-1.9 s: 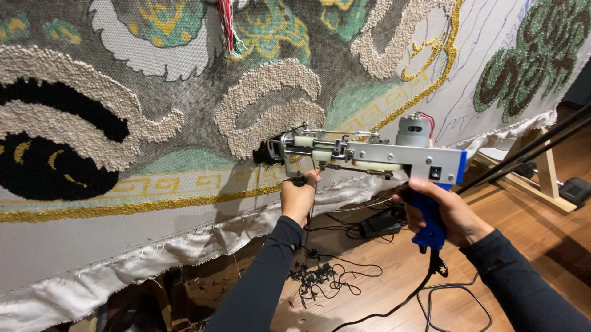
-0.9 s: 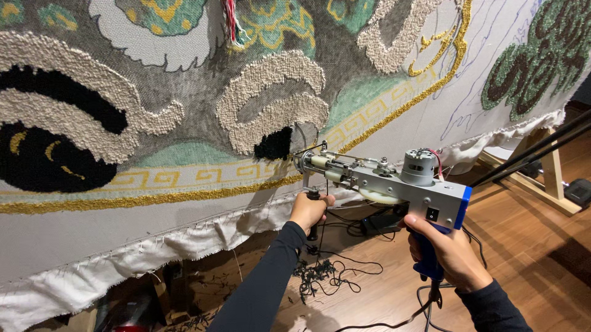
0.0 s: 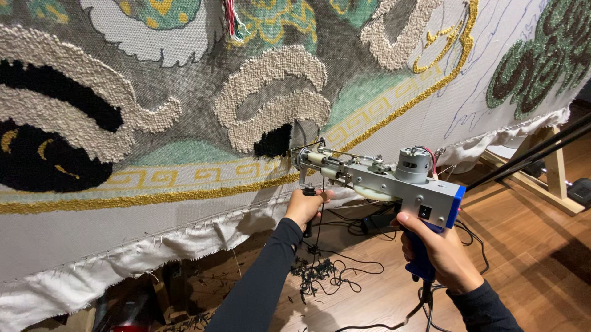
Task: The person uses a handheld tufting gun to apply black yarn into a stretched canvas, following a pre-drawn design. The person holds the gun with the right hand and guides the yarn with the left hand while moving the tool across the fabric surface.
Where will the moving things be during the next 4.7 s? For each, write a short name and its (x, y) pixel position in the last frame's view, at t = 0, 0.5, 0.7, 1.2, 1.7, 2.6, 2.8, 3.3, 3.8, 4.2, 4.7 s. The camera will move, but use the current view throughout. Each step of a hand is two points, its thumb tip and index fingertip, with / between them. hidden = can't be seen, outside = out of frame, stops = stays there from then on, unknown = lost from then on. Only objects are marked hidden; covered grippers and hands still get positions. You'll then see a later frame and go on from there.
silver and blue tufting gun: (392, 184) (377, 184) (371, 185) (367, 188) (361, 190) (357, 186) (358, 185) (359, 181) (361, 179) stops
left hand: (331, 192)/(324, 198) (320, 185)/(317, 190) (316, 185)/(313, 189) (312, 195)/(306, 200) (305, 182)/(298, 196) (300, 174)/(293, 193) (300, 174)/(292, 191) (297, 169)/(291, 186) (297, 165)/(289, 184) (297, 163)/(288, 182) (296, 159)/(287, 178)
right hand: (402, 216)/(397, 227) (384, 213)/(382, 222) (374, 215)/(379, 224) (370, 219)/(371, 229) (363, 220)/(366, 230) (358, 217)/(362, 228) (359, 216)/(362, 224) (359, 214)/(364, 228) (360, 212)/(364, 217) stops

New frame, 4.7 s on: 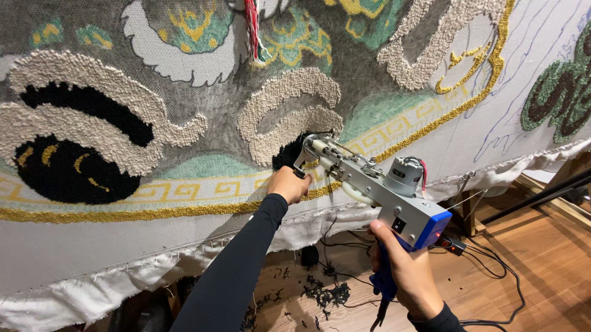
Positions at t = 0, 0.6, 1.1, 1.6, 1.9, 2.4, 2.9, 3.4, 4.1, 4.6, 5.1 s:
silver and blue tufting gun: (379, 193) (378, 191) (396, 192) (439, 201) (455, 207) (424, 216) (417, 213) (401, 207) (376, 212) (375, 208) (375, 206)
left hand: (313, 174)/(303, 192) (313, 172)/(304, 190) (333, 179)/(330, 180) (359, 186)/(360, 184) (368, 189)/(367, 189) (354, 216)/(354, 223) (350, 217)/(347, 220) (341, 207)/(343, 211) (312, 200)/(306, 212) (312, 193)/(304, 208) (310, 190)/(301, 203)
right hand: (376, 227)/(377, 233) (376, 225)/(376, 233) (399, 231)/(399, 238) (456, 240)/(440, 249) (475, 251)/(446, 250) (445, 253)/(440, 267) (437, 247)/(432, 260) (415, 242)/(404, 251) (378, 247)/(380, 259) (375, 242)/(379, 256) (374, 238)/(377, 252)

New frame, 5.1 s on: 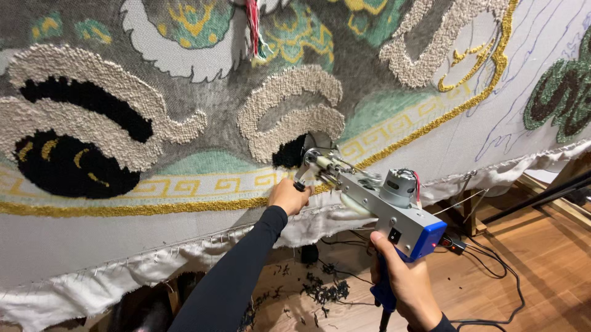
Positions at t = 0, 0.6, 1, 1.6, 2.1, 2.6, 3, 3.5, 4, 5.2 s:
silver and blue tufting gun: (377, 204) (378, 196) (380, 195) (380, 190) (380, 193) (410, 191) (453, 200) (435, 209) (423, 207) (379, 200)
left hand: (312, 188)/(303, 200) (312, 180)/(302, 192) (312, 179)/(303, 193) (312, 173)/(304, 184) (311, 172)/(303, 184) (346, 184)/(338, 174) (365, 182)/(365, 187) (359, 207)/(362, 209) (352, 213)/(353, 217) (316, 193)/(311, 205)
right hand: (376, 237)/(378, 250) (378, 231)/(379, 238) (379, 229)/(377, 235) (380, 224)/(373, 233) (380, 226)/(373, 235) (420, 234)/(420, 249) (472, 244)/(461, 256) (462, 251)/(456, 267) (445, 244)/(441, 258) (380, 235)/(381, 242)

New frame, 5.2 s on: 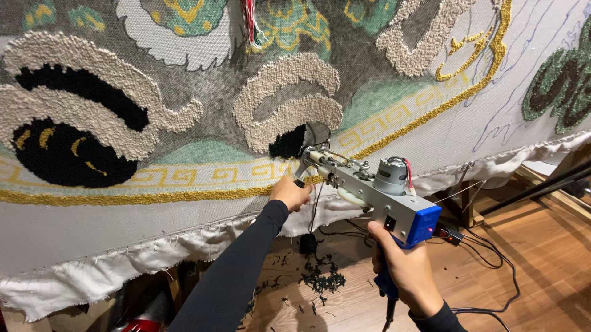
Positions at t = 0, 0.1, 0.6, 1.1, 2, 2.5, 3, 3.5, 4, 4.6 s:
silver and blue tufting gun: (373, 193) (373, 192) (373, 190) (374, 183) (378, 181) (379, 180) (376, 181) (380, 181) (434, 185) (469, 178)
left hand: (312, 186)/(306, 198) (309, 184)/(304, 197) (306, 180)/(299, 192) (308, 173)/(299, 186) (308, 167)/(295, 176) (308, 166)/(298, 176) (308, 163)/(297, 173) (310, 161)/(300, 168) (352, 174)/(355, 176) (367, 186)/(374, 185)
right hand: (373, 227)/(375, 234) (371, 227)/(374, 233) (370, 225)/(374, 230) (373, 220)/(370, 227) (376, 216)/(374, 224) (376, 217)/(372, 226) (376, 218)/(376, 226) (380, 219)/(382, 226) (453, 227)/(446, 241) (558, 240)/(481, 211)

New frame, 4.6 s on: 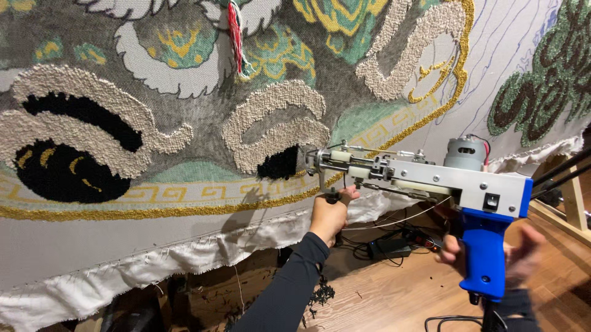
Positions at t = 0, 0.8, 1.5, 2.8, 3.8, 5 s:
silver and blue tufting gun: (436, 179) (378, 158) (374, 156) (412, 180) (412, 197) (394, 193)
ball of black yarn: hidden (292, 256) (332, 285) stops
left hand: (350, 190)/(356, 189) (294, 164)/(300, 168) (292, 165)/(299, 169) (334, 182)/(338, 184) (342, 212)/(344, 215) (333, 207)/(332, 217)
right hand: (504, 223)/(446, 205) (485, 245)/(505, 242) (446, 166)/(442, 161) (442, 204)/(428, 223) (426, 221)/(428, 239) (405, 214)/(407, 229)

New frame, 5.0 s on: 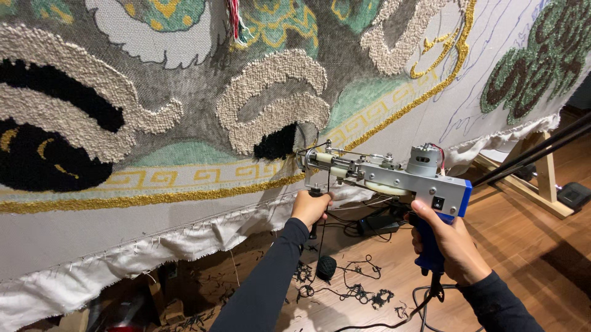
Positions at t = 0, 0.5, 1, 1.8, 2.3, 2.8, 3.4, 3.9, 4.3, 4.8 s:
silver and blue tufting gun: (399, 181) (390, 177) (370, 183) (358, 198) (360, 196) (362, 195) (363, 189) (362, 185) (364, 181) (364, 181)
left hand: (331, 194)/(329, 204) (326, 187)/(320, 199) (316, 185)/(312, 195) (272, 187)/(263, 184) (273, 182)/(264, 178) (273, 178)/(263, 173) (271, 171)/(264, 167) (274, 168)/(263, 162) (273, 164)/(262, 159) (274, 164)/(261, 157)
right hand: (416, 204)/(415, 219) (403, 202)/(402, 218) (377, 212)/(379, 217) (356, 233)/(360, 237) (358, 230)/(361, 237) (359, 227)/(361, 232) (358, 222)/(363, 231) (359, 217)/(363, 222) stops

